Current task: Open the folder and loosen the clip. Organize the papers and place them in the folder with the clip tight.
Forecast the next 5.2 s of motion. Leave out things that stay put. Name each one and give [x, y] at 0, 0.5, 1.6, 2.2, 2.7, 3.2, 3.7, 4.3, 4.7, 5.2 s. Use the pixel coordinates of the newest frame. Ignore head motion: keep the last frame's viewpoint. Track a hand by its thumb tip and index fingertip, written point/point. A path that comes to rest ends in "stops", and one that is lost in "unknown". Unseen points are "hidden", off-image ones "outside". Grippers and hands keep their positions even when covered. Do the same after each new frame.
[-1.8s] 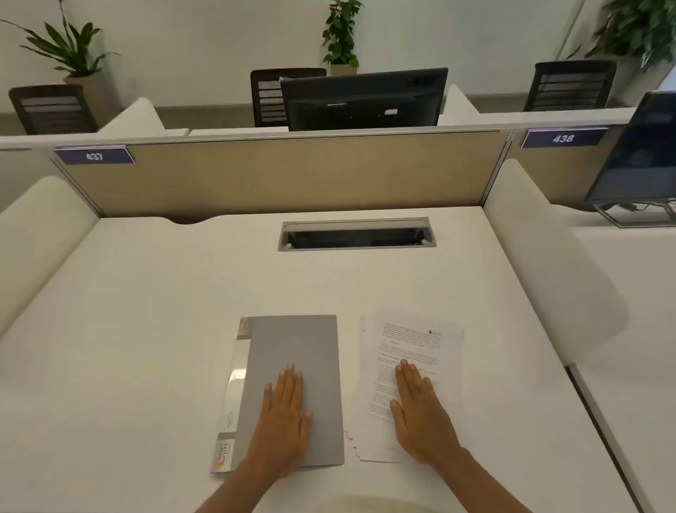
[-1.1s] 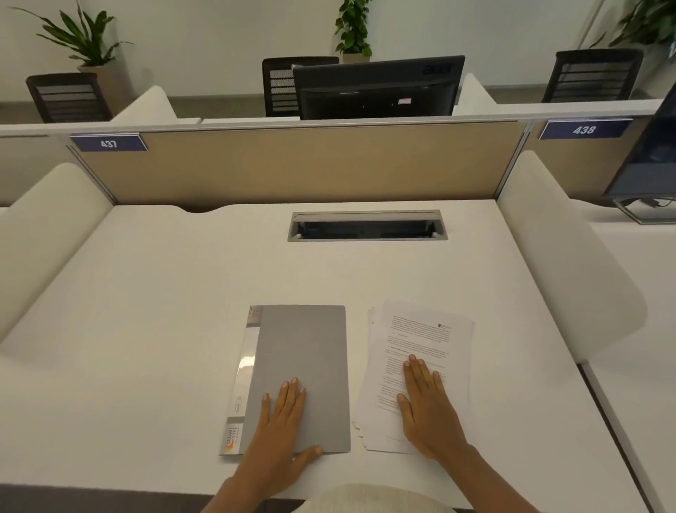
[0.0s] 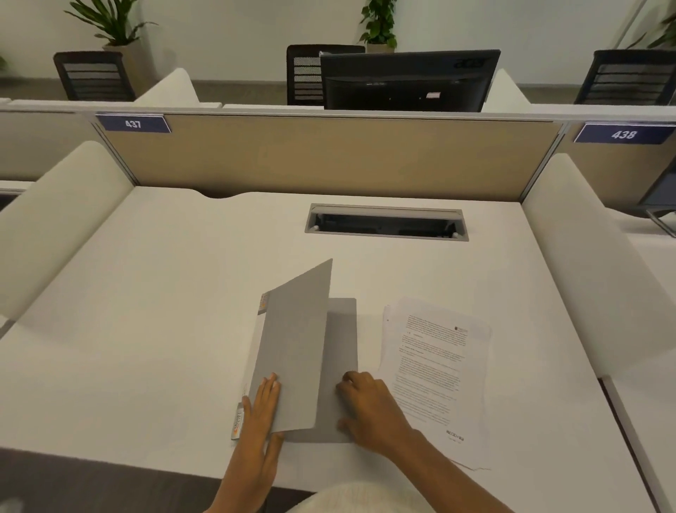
gray folder with metal clip: [299, 362] [251, 361] [241, 366] stops
left hand: [282, 418]/[271, 380] [175, 415]/[188, 402] [189, 416]/[135, 412] [249, 411]/[196, 380] [249, 409]/[195, 379] stops
right hand: [338, 422]/[340, 388] [341, 417]/[341, 388] [337, 414]/[336, 384] [331, 415]/[329, 384] [245, 372]/[271, 345] [247, 373]/[270, 342] [244, 360]/[260, 350] [252, 319]/[258, 329] [260, 317]/[263, 324] [274, 329]/[275, 327]

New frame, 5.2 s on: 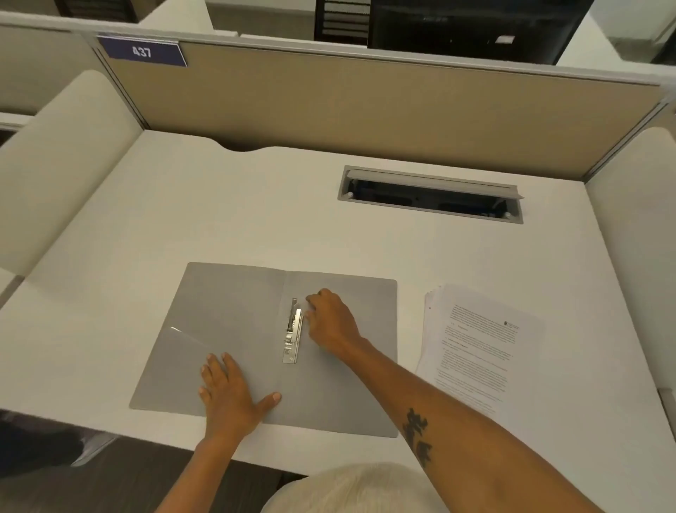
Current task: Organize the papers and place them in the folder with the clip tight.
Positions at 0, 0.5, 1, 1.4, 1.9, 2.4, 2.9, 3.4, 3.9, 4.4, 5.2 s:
stack of printed white papers: [481, 362] [481, 362] [481, 362] [481, 362] [477, 380] [483, 381] [499, 372] [565, 329] [537, 350] [481, 369] [373, 364]
left hand: [280, 389]/[221, 353] [334, 379]/[307, 333] [427, 355]/[407, 309] [446, 333]/[428, 292] [457, 313]/[432, 275] [462, 320]/[447, 312] [473, 343]/[466, 331] [505, 308]/[491, 278] [480, 345]/[466, 317] [441, 352]/[433, 338] [307, 349]/[311, 341]
right hand: [311, 311]/[311, 308] [381, 342]/[381, 321] [460, 357]/[462, 330] [483, 380]/[491, 343] [486, 382]/[492, 347] [488, 383]/[495, 346] [512, 370]/[549, 340] [602, 337]/[614, 325] [583, 361]/[596, 346] [521, 371]/[522, 367] [408, 360]/[410, 348]

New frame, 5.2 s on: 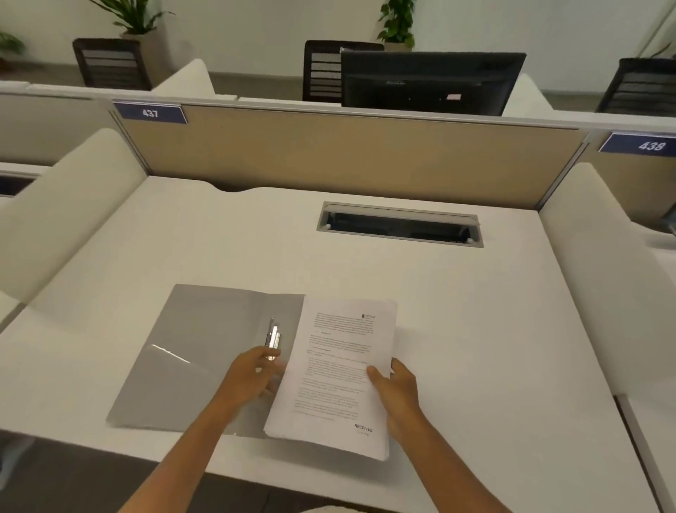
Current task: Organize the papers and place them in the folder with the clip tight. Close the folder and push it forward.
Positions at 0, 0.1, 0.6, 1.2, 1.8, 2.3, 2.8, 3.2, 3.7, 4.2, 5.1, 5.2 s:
stack of printed white papers: [337, 372] [332, 369] [321, 366] [316, 366] [316, 366] [316, 365] stops
left hand: [276, 361]/[281, 353] [258, 353]/[266, 347] [254, 360]/[265, 312] [258, 360]/[270, 313] [266, 341]/[269, 317] [255, 340]/[261, 341] [260, 360]/[259, 354] [266, 364]/[227, 329] [270, 368]/[223, 327] [269, 368]/[225, 327] [185, 351]/[144, 345] [181, 351]/[143, 349]
right hand: [370, 368]/[372, 357] [363, 365]/[366, 353] [350, 357]/[351, 348] [344, 350]/[348, 345] [337, 348]/[352, 339] [334, 358]/[354, 336] [343, 367]/[358, 345] [343, 367]/[360, 344] [342, 368]/[359, 344] [343, 368]/[360, 342] [344, 365]/[362, 337] [344, 365]/[362, 336]

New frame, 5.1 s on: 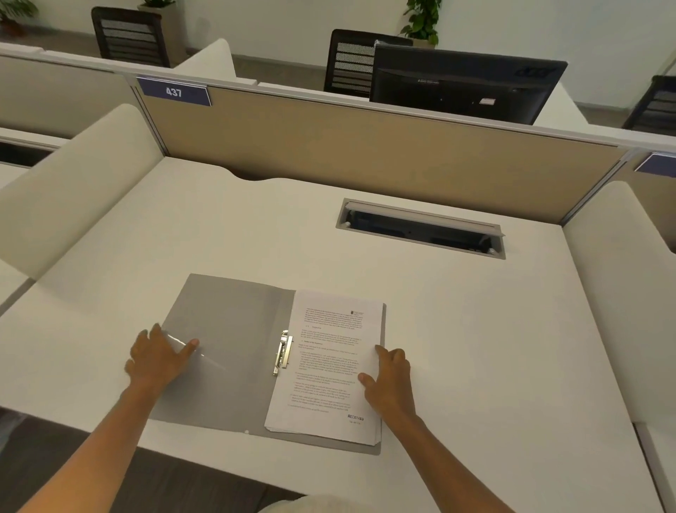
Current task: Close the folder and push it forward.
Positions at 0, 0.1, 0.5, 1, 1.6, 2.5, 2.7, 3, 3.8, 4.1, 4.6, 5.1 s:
gray folder with metal clip: [264, 356] [264, 357] [260, 353] [270, 351] [323, 367] [326, 365] [325, 367] [330, 369] [327, 368] [329, 367] [323, 327] [300, 246]
left hand: [199, 342]/[157, 333] [195, 342]/[156, 337] [164, 317]/[151, 311] [205, 292]/[208, 290] [346, 316]/[339, 316] [398, 365]/[382, 322] [394, 368]/[370, 326] [326, 366]/[286, 340] [289, 368]/[276, 363] [288, 367]/[281, 359] [276, 327]/[271, 319] [258, 239]/[255, 238]
right hand: [362, 370]/[381, 342] [361, 370]/[380, 342] [361, 371]/[381, 343] [360, 373]/[380, 345] [367, 381]/[380, 351] [402, 407]/[396, 373] [402, 405]/[395, 379] [389, 404]/[391, 375] [376, 402]/[382, 372] [378, 398]/[399, 370] [370, 355]/[381, 333] [339, 263]/[350, 247]

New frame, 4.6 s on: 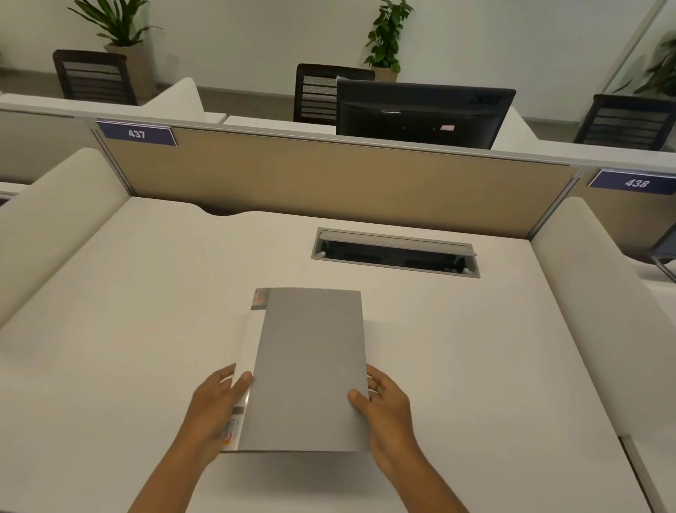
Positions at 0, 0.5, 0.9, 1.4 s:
gray folder with metal clip: [302, 367] [272, 280] [260, 256] [267, 252]
left hand: [250, 375]/[245, 366] [228, 282]/[225, 280] [224, 256]/[224, 256] [234, 250]/[230, 251]
right hand: [351, 396]/[362, 370] [313, 300]/[324, 282] [295, 276]/[300, 259] [295, 267]/[297, 255]

